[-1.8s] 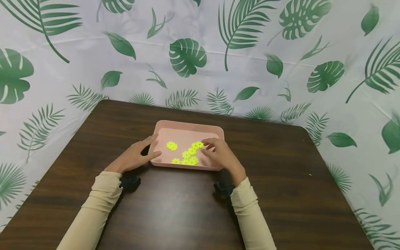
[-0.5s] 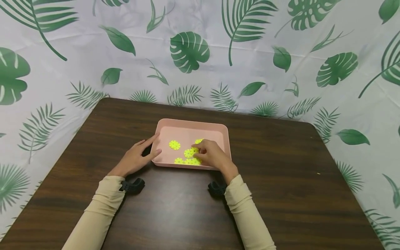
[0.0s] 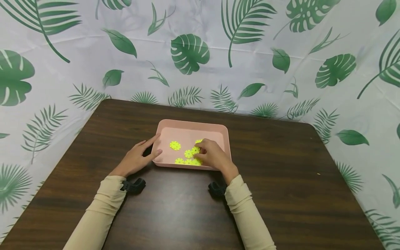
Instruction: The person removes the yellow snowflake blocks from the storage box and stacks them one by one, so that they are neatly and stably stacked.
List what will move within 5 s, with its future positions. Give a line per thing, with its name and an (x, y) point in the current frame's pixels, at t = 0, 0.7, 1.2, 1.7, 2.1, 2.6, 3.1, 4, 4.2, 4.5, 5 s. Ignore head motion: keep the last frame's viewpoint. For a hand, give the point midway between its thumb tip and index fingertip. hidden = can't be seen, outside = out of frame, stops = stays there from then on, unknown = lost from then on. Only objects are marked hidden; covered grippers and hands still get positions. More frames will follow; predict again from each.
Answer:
yellow snowflake block: (195, 150) (248, 148) (250, 150) (249, 151) (249, 151) (249, 151) (249, 151) (249, 151) hidden hidden hidden
yellow snowflake block: (177, 147) (177, 147) (177, 147) (177, 147) (177, 147) (176, 143) (174, 142) (252, 146) (252, 149) stops
right hand: (196, 153) (250, 148) (251, 146) (200, 135) (174, 144) (175, 142) (175, 143) (253, 145) (254, 149) (252, 150) (251, 143)

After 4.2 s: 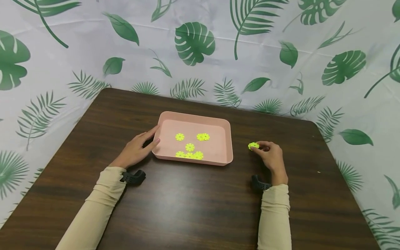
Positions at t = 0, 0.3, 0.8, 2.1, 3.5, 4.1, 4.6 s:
yellow snowflake block: (180, 137) (180, 137) (180, 137) (176, 135) (255, 144) stops
right hand: (256, 145) (255, 146) (254, 140) (179, 137) (256, 145) (257, 142) (214, 129)

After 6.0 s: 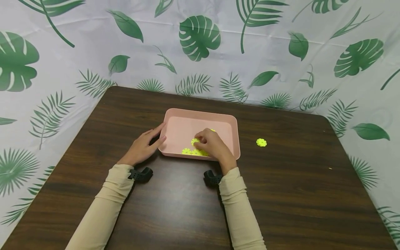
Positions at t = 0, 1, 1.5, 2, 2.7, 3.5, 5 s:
yellow snowflake block: (195, 142) (200, 136) (261, 132) (264, 140) stops
right hand: (195, 142) (202, 138) (261, 133) (267, 141) (264, 138) (213, 128) (212, 133)

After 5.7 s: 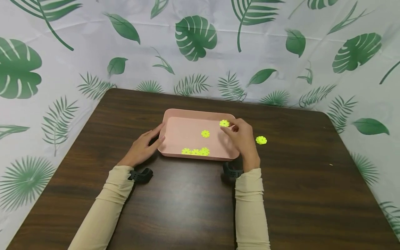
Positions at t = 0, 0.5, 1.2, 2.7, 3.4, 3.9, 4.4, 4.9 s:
yellow snowflake block: (224, 124) (266, 133) (264, 138) (261, 141) stops
yellow snowflake block: (206, 134) (206, 134) (206, 134) (204, 135) (205, 134) (204, 134) (212, 127) (246, 127)
right hand: (225, 126) (267, 133) (266, 139) (208, 129) (206, 135) (205, 134) (213, 130) (247, 128)

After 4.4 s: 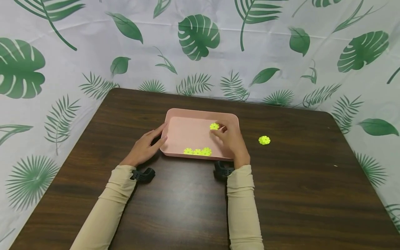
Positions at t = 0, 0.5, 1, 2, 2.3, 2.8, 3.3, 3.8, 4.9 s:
yellow snowflake block: (214, 126) (249, 127) (268, 135) (266, 138) stops
yellow snowflake block: (188, 151) (188, 151) (188, 151) (188, 151) (188, 151) (188, 151) (188, 151) (188, 145) (219, 125)
right hand: (215, 129) (250, 127) (269, 135) (268, 138) (268, 135) (224, 124) (191, 149) (189, 146) (219, 127)

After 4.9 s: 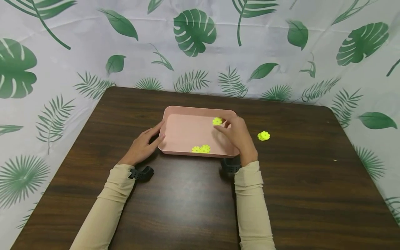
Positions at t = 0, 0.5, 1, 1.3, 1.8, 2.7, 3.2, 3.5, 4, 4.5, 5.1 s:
yellow snowflake block: (217, 122) (263, 130) (268, 134) stops
yellow snowflake block: (196, 149) (196, 149) (196, 149) (196, 149) (196, 149) (196, 149) (196, 149) (196, 149) (196, 149) (193, 145) (193, 140)
right hand: (217, 124) (264, 128) (270, 133) (268, 133) (268, 132) (222, 133) (212, 145) (205, 149) (198, 149) (195, 145) (195, 140)

